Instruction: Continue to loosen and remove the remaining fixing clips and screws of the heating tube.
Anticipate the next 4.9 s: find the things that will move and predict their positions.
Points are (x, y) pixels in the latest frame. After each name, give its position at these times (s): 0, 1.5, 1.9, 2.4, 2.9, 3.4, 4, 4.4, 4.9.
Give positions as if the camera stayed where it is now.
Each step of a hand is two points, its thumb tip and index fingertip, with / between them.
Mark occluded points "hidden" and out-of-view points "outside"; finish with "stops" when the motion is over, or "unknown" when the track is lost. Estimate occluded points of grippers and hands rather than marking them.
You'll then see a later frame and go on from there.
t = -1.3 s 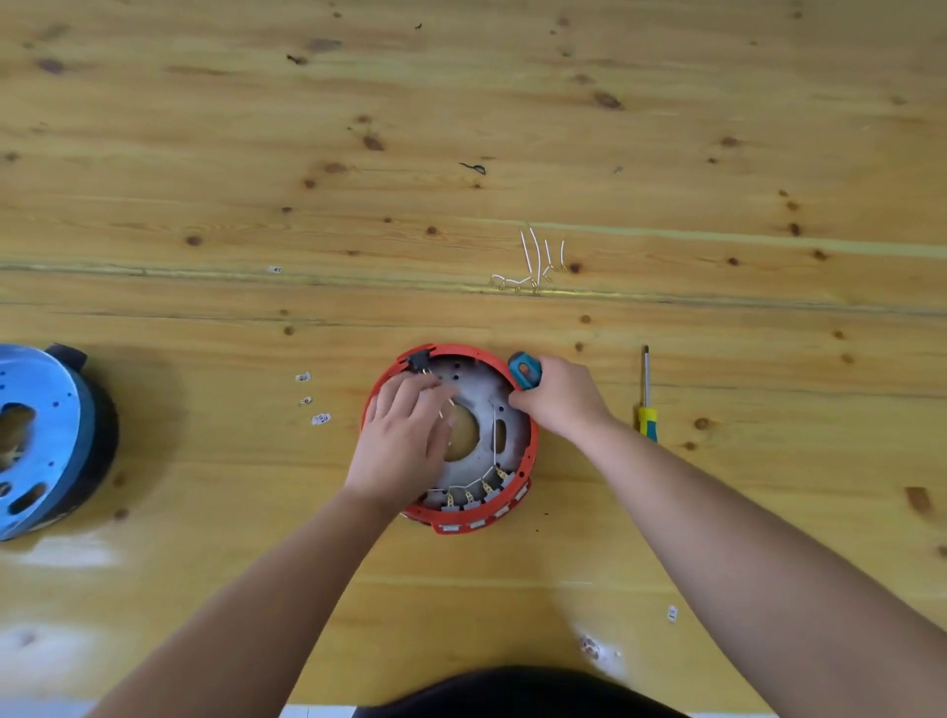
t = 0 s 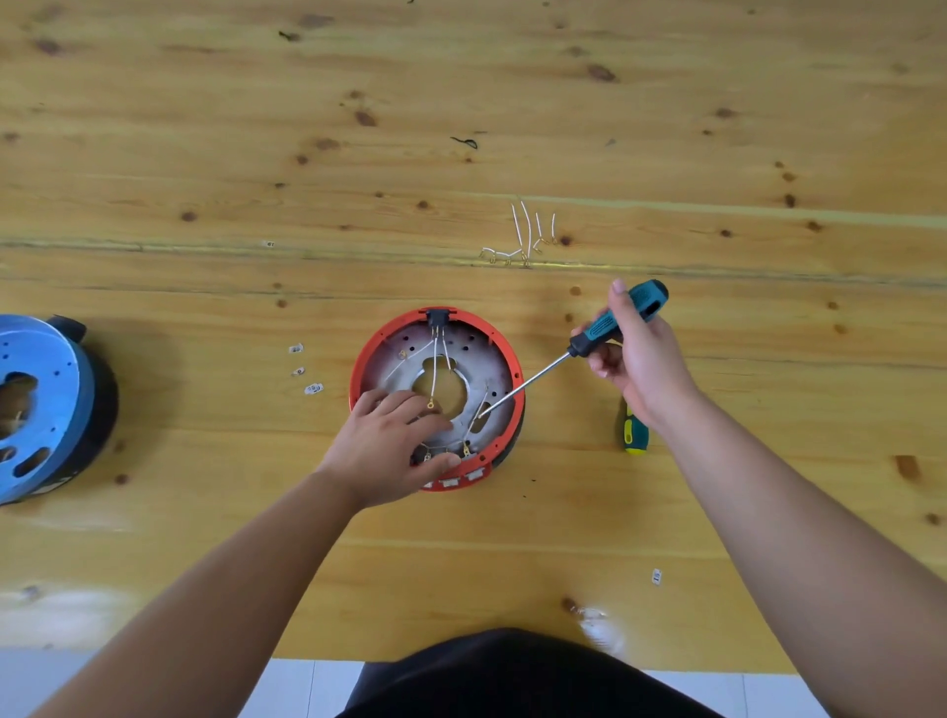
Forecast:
teal-handled screwdriver: (583, 342) (566, 367) (565, 367) (567, 376) (569, 379) (570, 377) (571, 379) (574, 388) (565, 371)
left hand: (455, 455)/(445, 430) (444, 382)/(443, 340) (444, 382)/(443, 341) (443, 382)/(443, 341) (442, 382)/(442, 342) (444, 385)/(444, 351) (473, 466)/(455, 439) stops
right hand: (610, 281)/(595, 323) (565, 355)/(564, 362) (561, 355)/(563, 365) (573, 372)/(574, 365) (572, 375)/(577, 366) (572, 370)/(570, 372) (573, 376)/(579, 372) (572, 396)/(582, 375) (562, 367)/(562, 375)

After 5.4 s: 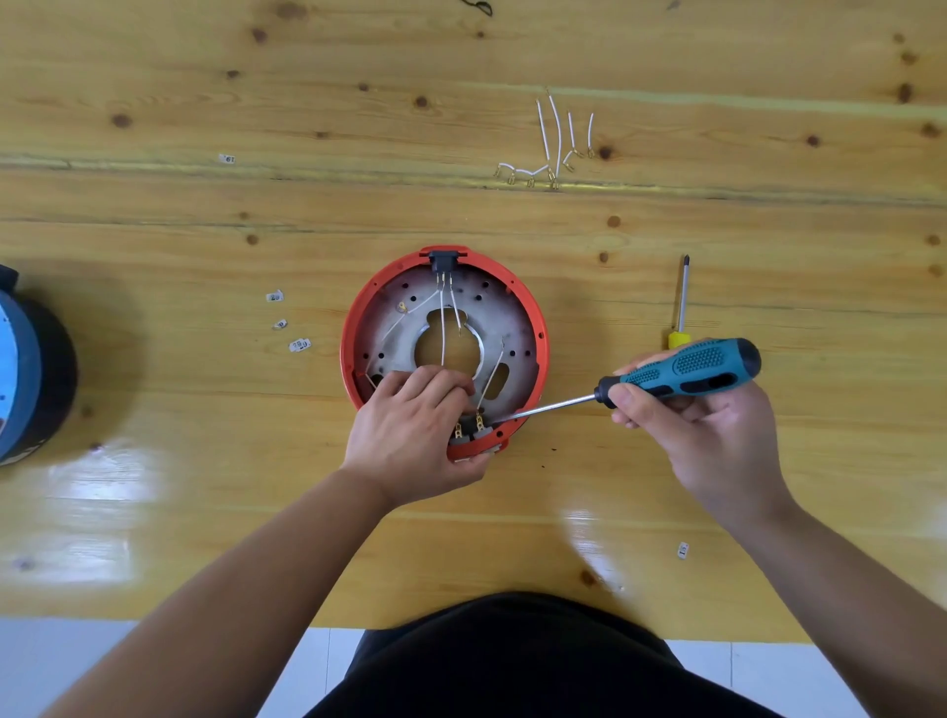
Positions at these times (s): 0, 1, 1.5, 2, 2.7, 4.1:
teal-handled screwdriver: (623, 388) (626, 369) (603, 372) (603, 376) (595, 386) (606, 449)
left hand: (487, 445)/(461, 411) (471, 473)/(459, 391) (463, 457)/(451, 404) (466, 452)/(452, 394) stops
right hand: (621, 389)/(622, 392) (638, 350)/(631, 364) (600, 359)/(600, 376) (593, 362)/(597, 379) (576, 383)/(590, 400) (593, 454)/(615, 440)

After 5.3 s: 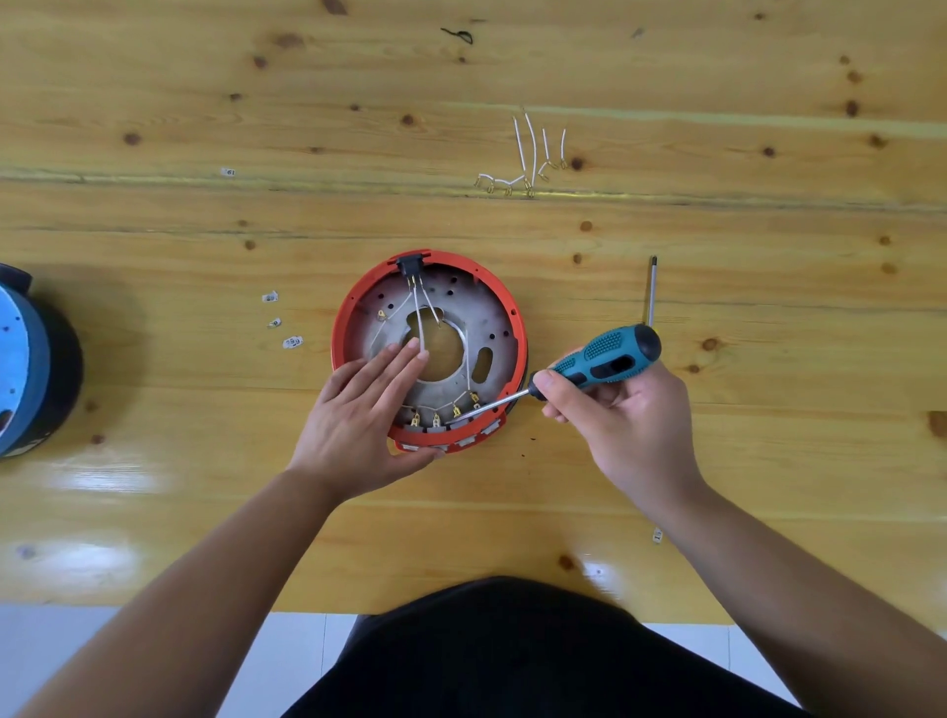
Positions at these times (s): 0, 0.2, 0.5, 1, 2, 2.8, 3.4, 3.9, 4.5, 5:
teal-handled screwdriver: (559, 378) (543, 384) (553, 383) (560, 423) (568, 416) (541, 402) (535, 415) (537, 445) (536, 467) (532, 482)
left hand: (438, 444)/(416, 347) (439, 444)/(416, 349) (439, 443)/(410, 355) (439, 439)/(431, 386) (438, 448)/(423, 377) (413, 441)/(409, 370) (413, 440)/(409, 370) (413, 440)/(419, 382) stops
right hand: (546, 372)/(555, 392) (522, 381)/(541, 395) (535, 381)/(547, 397) (544, 425)/(570, 417) (553, 411)/(590, 415) (522, 392)/(549, 403) (511, 410)/(534, 407) (518, 444)/(533, 432) (514, 474)/(533, 455) (512, 489)/(530, 467)

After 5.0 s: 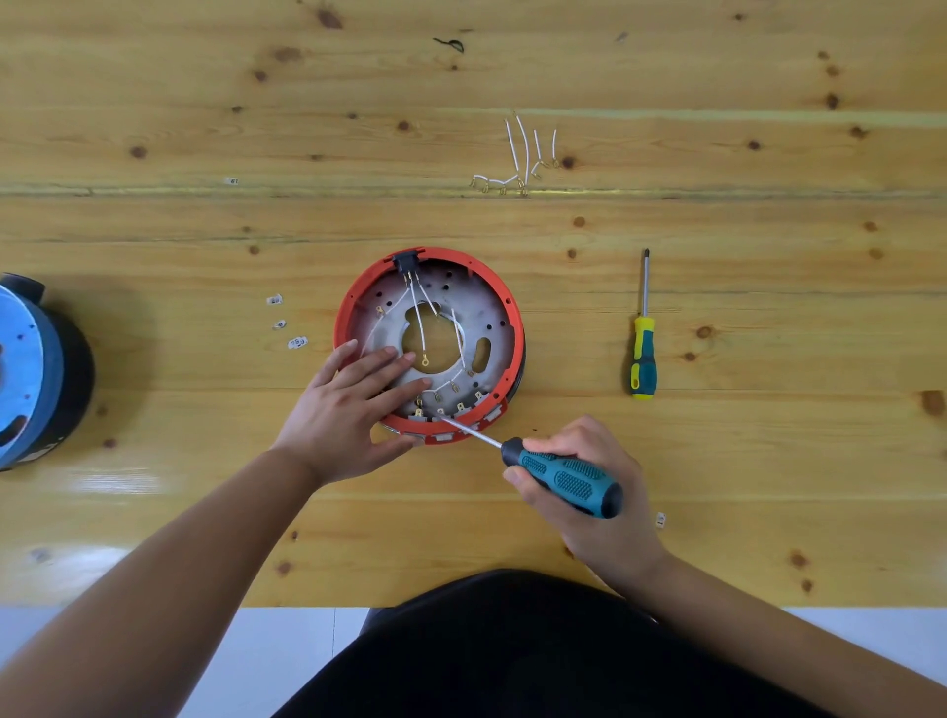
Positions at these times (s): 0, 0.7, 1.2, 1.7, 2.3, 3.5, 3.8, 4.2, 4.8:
teal-handled screwdriver: (534, 463) (572, 386) (613, 311) (580, 348) (587, 359) (583, 332) stops
white wire harness with brass terminals: (438, 388) (438, 388) (438, 388) (438, 388) (438, 388) (426, 395) (422, 444) (409, 452) (402, 464)
left hand: (417, 431)/(422, 374) (419, 433)/(416, 369) (375, 364)/(382, 343) (350, 356)/(370, 321) (360, 355)/(375, 309) (404, 388)/(401, 393) (387, 408)/(383, 406) (355, 398)/(375, 391) (353, 393)/(371, 375)
right hand: (515, 470)/(531, 449) (568, 384)/(577, 374) (597, 255)/(598, 288) (572, 301)/(576, 308) (554, 283)/(583, 263) (466, 331)/(469, 329) (473, 404)/(469, 380) (474, 382)/(474, 393) (488, 419)/(480, 435)

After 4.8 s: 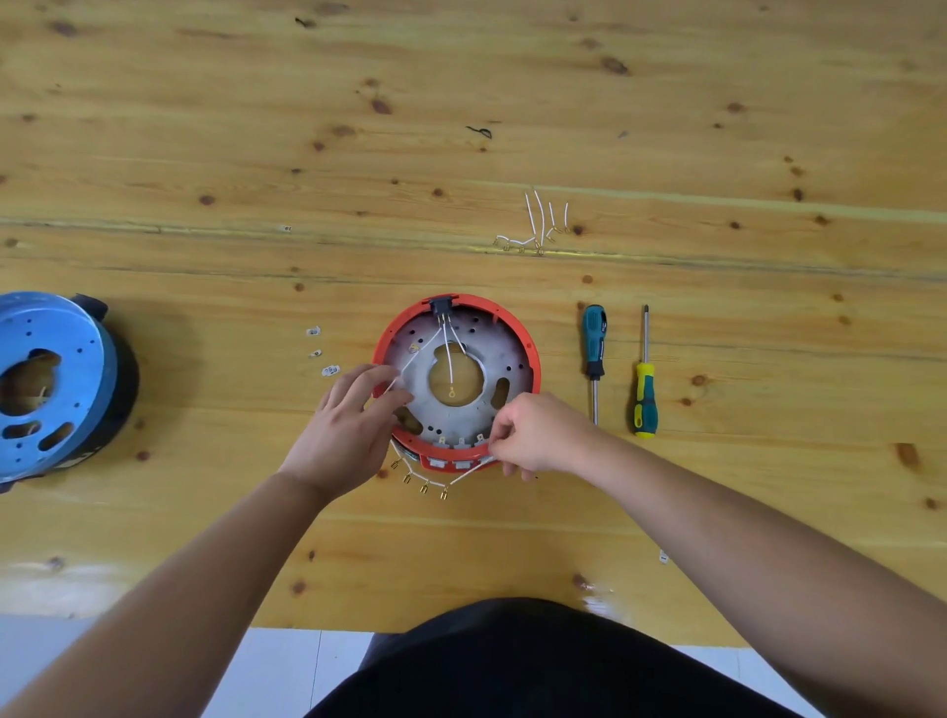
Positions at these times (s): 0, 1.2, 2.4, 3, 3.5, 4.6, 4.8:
white wire harness with brass terminals: (428, 481) (422, 484) (528, 459) (516, 317) (519, 298) (490, 296) (490, 296)
left hand: (385, 415)/(401, 400) (390, 333)/(408, 299) (408, 340)/(417, 311) (391, 420)/(385, 342) (407, 405)/(376, 342) (412, 409)/(405, 361) (432, 424)/(422, 383)
right hand: (506, 444)/(499, 459) (525, 387)/(535, 388) (529, 400)/(560, 404) (534, 346)/(534, 332) (531, 348)/(542, 312) (576, 344)/(600, 319) (582, 354)/(604, 310)

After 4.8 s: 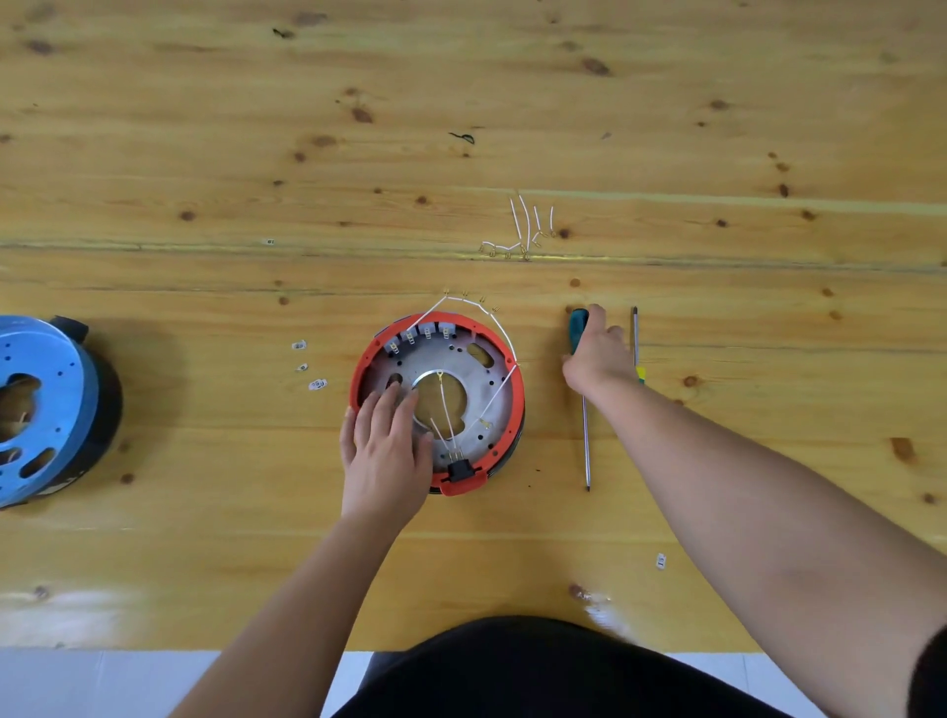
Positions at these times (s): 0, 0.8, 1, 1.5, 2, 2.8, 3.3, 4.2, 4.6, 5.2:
teal-handled screwdriver: (582, 380) (570, 375) (558, 384) (575, 391) (563, 412) (571, 420) (583, 435) (584, 434) (585, 437) (591, 442)
left hand: (421, 437)/(410, 395) (479, 452)/(478, 430) (446, 444)/(456, 427) (433, 434)/(437, 422) (453, 433)/(453, 441) (453, 434)/(450, 444) (452, 433)/(449, 447) (447, 429)/(446, 449) stops
right hand: (572, 359)/(592, 314) (556, 347)/(604, 308) (550, 352)/(599, 304) (573, 357)/(617, 308) (574, 366)/(621, 320) (578, 377)/(629, 346) (588, 396)/(637, 377) (593, 389)/(641, 367) (599, 386)/(637, 376) (597, 421)/(592, 414)

